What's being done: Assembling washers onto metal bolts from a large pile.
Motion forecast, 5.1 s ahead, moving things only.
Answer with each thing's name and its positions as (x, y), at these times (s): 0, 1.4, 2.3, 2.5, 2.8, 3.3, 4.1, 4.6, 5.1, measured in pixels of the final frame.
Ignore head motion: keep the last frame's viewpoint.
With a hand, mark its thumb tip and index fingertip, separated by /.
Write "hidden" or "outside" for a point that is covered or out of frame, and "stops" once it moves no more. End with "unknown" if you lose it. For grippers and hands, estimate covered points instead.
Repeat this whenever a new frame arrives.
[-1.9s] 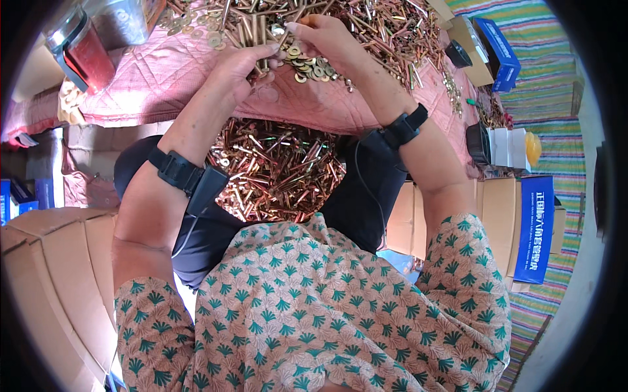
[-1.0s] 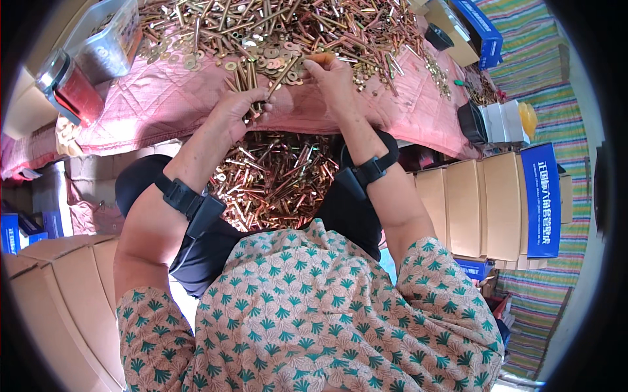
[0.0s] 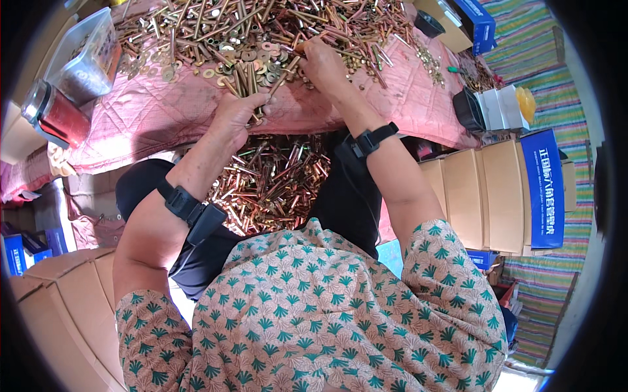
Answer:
bunch of long metal bolts: (246, 84) (259, 81) (253, 76) (257, 79) (263, 82) (266, 86) (266, 91) (270, 101) (235, 69)
brass-colored bolt sleeve: hidden (320, 66) (291, 69) (297, 76) (305, 82) (313, 85) (308, 94) (315, 113) hidden
left hand: (268, 95)/(269, 93) (281, 95)/(282, 90) (275, 90)/(276, 86) (279, 95)/(279, 92) (283, 99)/(284, 95) (287, 105)/(289, 99) (286, 111)/(286, 107) (287, 120)/(286, 114) (255, 82)/(260, 74)
right hand: (298, 58)/(303, 51) (319, 67)/(315, 64) (320, 77)/(319, 72) (329, 68)/(325, 61) (331, 68)/(326, 58) (334, 76)/(327, 64) (327, 78)/(325, 71) (334, 82)/(331, 80) (300, 45)/(292, 44)

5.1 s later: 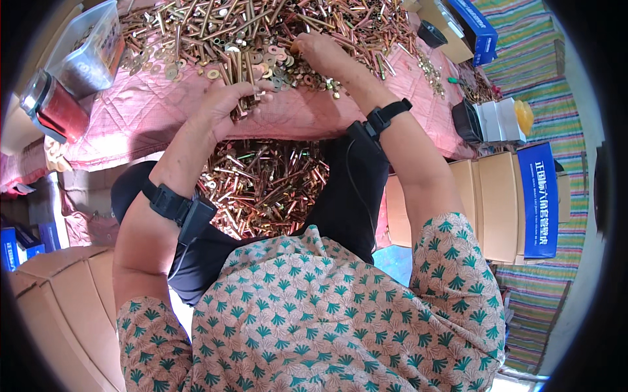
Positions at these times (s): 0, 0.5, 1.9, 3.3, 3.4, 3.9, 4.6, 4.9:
bunch of long metal bolts: (239, 72) (221, 66) (252, 87) (235, 79) (234, 79) (244, 86) (254, 89) (252, 90)
copper-colored bolt sleeve: hidden hidden (308, 58) (271, 69) (270, 69) (283, 78) (296, 86) (296, 86)
left hand: (259, 86)/(264, 78) (246, 71)/(253, 67) (276, 103)/(276, 100) (259, 90)/(261, 93) (259, 89)/(261, 92) (271, 99)/(268, 98) (278, 105)/(277, 102) (278, 105)/(276, 103)
right hand: (304, 50)/(296, 49) (296, 51)/(296, 46) (302, 69)/(302, 64) (299, 81)/(298, 77) (297, 85)/(297, 79) (312, 60)/(308, 59) (313, 66)/(309, 61) (309, 63)/(310, 66)

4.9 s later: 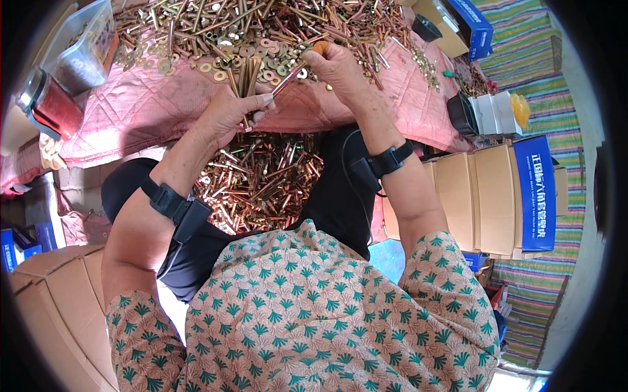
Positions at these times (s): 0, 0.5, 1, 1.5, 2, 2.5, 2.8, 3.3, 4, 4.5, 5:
bunch of long metal bolts: (244, 82) (250, 85) (246, 79) (214, 59) (243, 75) (247, 81) (249, 83) (263, 89) (233, 72) (237, 75) (246, 78)
copper-colored bolt sleeve: hidden hidden hidden hidden hidden (291, 62) (295, 61) (298, 79) (269, 68) (275, 68) (286, 73)
left hand: (270, 97)/(268, 95) (275, 103)/(272, 103) (263, 98)/(261, 95) (237, 64)/(243, 67) (260, 83)/(263, 86) (267, 89)/(268, 90) (266, 93)/(265, 93) (267, 100)/(265, 89) (257, 80)/(257, 82) (260, 85)/(259, 85) (267, 87)/(266, 87)
right hand: (302, 55)/(302, 58) (309, 70)/(307, 70) (320, 39)/(313, 34) (302, 50)/(300, 40) (293, 58)/(299, 54) (284, 66)/(289, 56) (306, 63)/(298, 56) (311, 79)/(300, 65) (295, 76)/(292, 71) (298, 78)/(293, 72) (309, 53)/(302, 47)

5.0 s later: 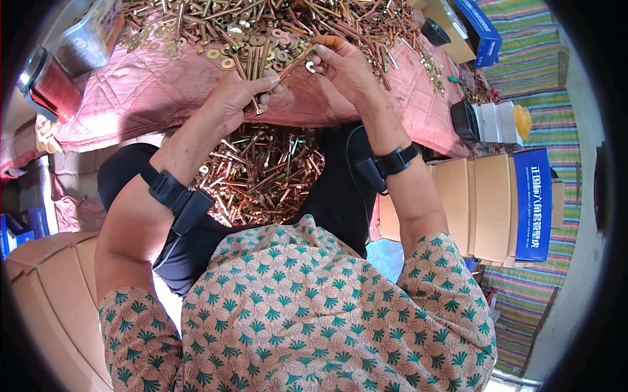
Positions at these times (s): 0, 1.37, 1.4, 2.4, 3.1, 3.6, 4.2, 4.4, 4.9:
bunch of long metal bolts: (254, 67) (255, 69) (254, 69) (254, 69) (255, 69) (256, 69) (263, 75) (270, 88) (219, 49)
copper-colored bolt sleeve: (295, 65) (296, 68) (296, 68) (298, 67) (298, 67) (297, 69) (303, 83) (302, 101) hidden
left hand: (276, 78)/(275, 78) (277, 81)/(274, 80) (277, 81)/(274, 81) (277, 80)/(276, 82) (278, 79)/(279, 81) (280, 80)/(277, 82) (284, 92)/(281, 95) (282, 104)/(280, 104) (246, 57)/(252, 58)
right hand: (320, 46)/(313, 40) (317, 46)/(315, 46) (318, 47)/(315, 45) (319, 51)/(315, 43) (320, 53)/(315, 43) (316, 53)/(315, 48) (322, 70)/(319, 69) (319, 60)/(322, 62) (329, 26)/(328, 17)

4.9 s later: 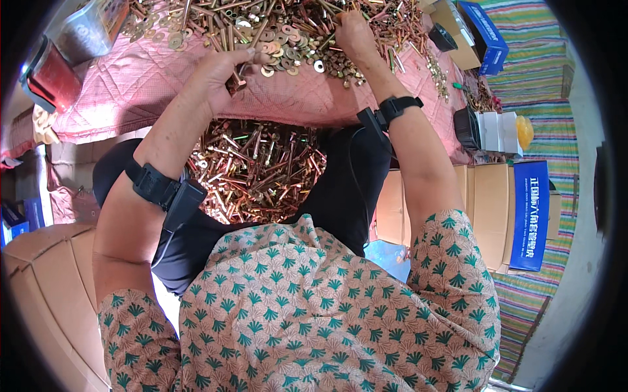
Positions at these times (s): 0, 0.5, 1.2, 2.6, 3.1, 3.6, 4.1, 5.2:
bunch of long metal bolts: (227, 42) (239, 58) (261, 74) (252, 56) (245, 55) (252, 61) (264, 67) (265, 67)
copper-colored bolt sleeve: hidden hidden (325, 54) (286, 51) (276, 45) (292, 53) (304, 64) (306, 65)
left hand: (254, 52)/(260, 54) (261, 61)/(266, 62) (287, 85)/(286, 87) (278, 66)/(277, 66) (267, 59)/(267, 64) (277, 69)/(276, 70) (286, 77)/(282, 75) (289, 79)/(284, 81)
right hand: (338, 25)/(338, 16) (294, 69)/(302, 62) (311, 54)/(312, 47) (351, 48)/(346, 47) (301, 61)/(298, 54) (314, 52)/(309, 42) (327, 53)/(323, 41) (321, 43)/(322, 45)

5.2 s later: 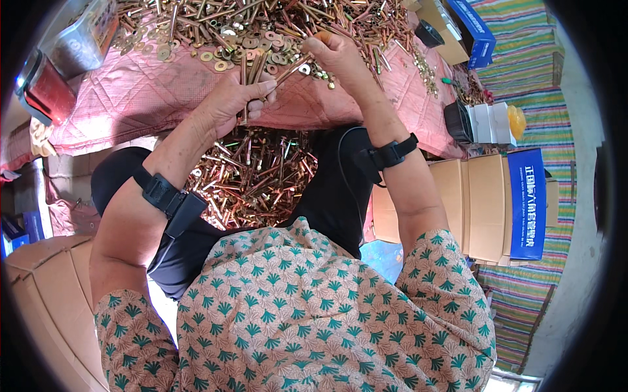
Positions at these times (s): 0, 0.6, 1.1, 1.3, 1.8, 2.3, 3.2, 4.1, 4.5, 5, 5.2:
bunch of long metal bolts: (252, 73) (258, 82) (247, 78) (248, 74) (266, 83) (245, 76) (240, 67) (245, 70) (254, 75) (252, 64) (240, 56)
copper-colored bolt sleeve: (292, 69) (297, 86) hidden hidden hidden hidden hidden hidden hidden hidden hidden
copper-colored bolt sleeve: hidden hidden hidden hidden hidden hidden hidden hidden (313, 54) (297, 62) (296, 44)
left hand: (275, 83)/(271, 85) (282, 93)/(280, 95) (261, 70)/(273, 74) (266, 77)/(270, 77) (281, 100)/(282, 92) (272, 83)/(271, 85) (260, 76)/(262, 75) (264, 78)/(264, 76) (271, 86)/(269, 84) (275, 76)/(274, 75) (270, 57)/(274, 60)
right hand: (306, 47)/(307, 49) (317, 68)/(314, 72) (304, 70)/(309, 64) (306, 69)/(312, 63) (293, 55)/(293, 54) (289, 68)/(291, 62) (322, 48)/(311, 44) (329, 59)/(324, 54) (318, 58)/(311, 50) (309, 57)/(303, 39) (287, 48)/(282, 29)

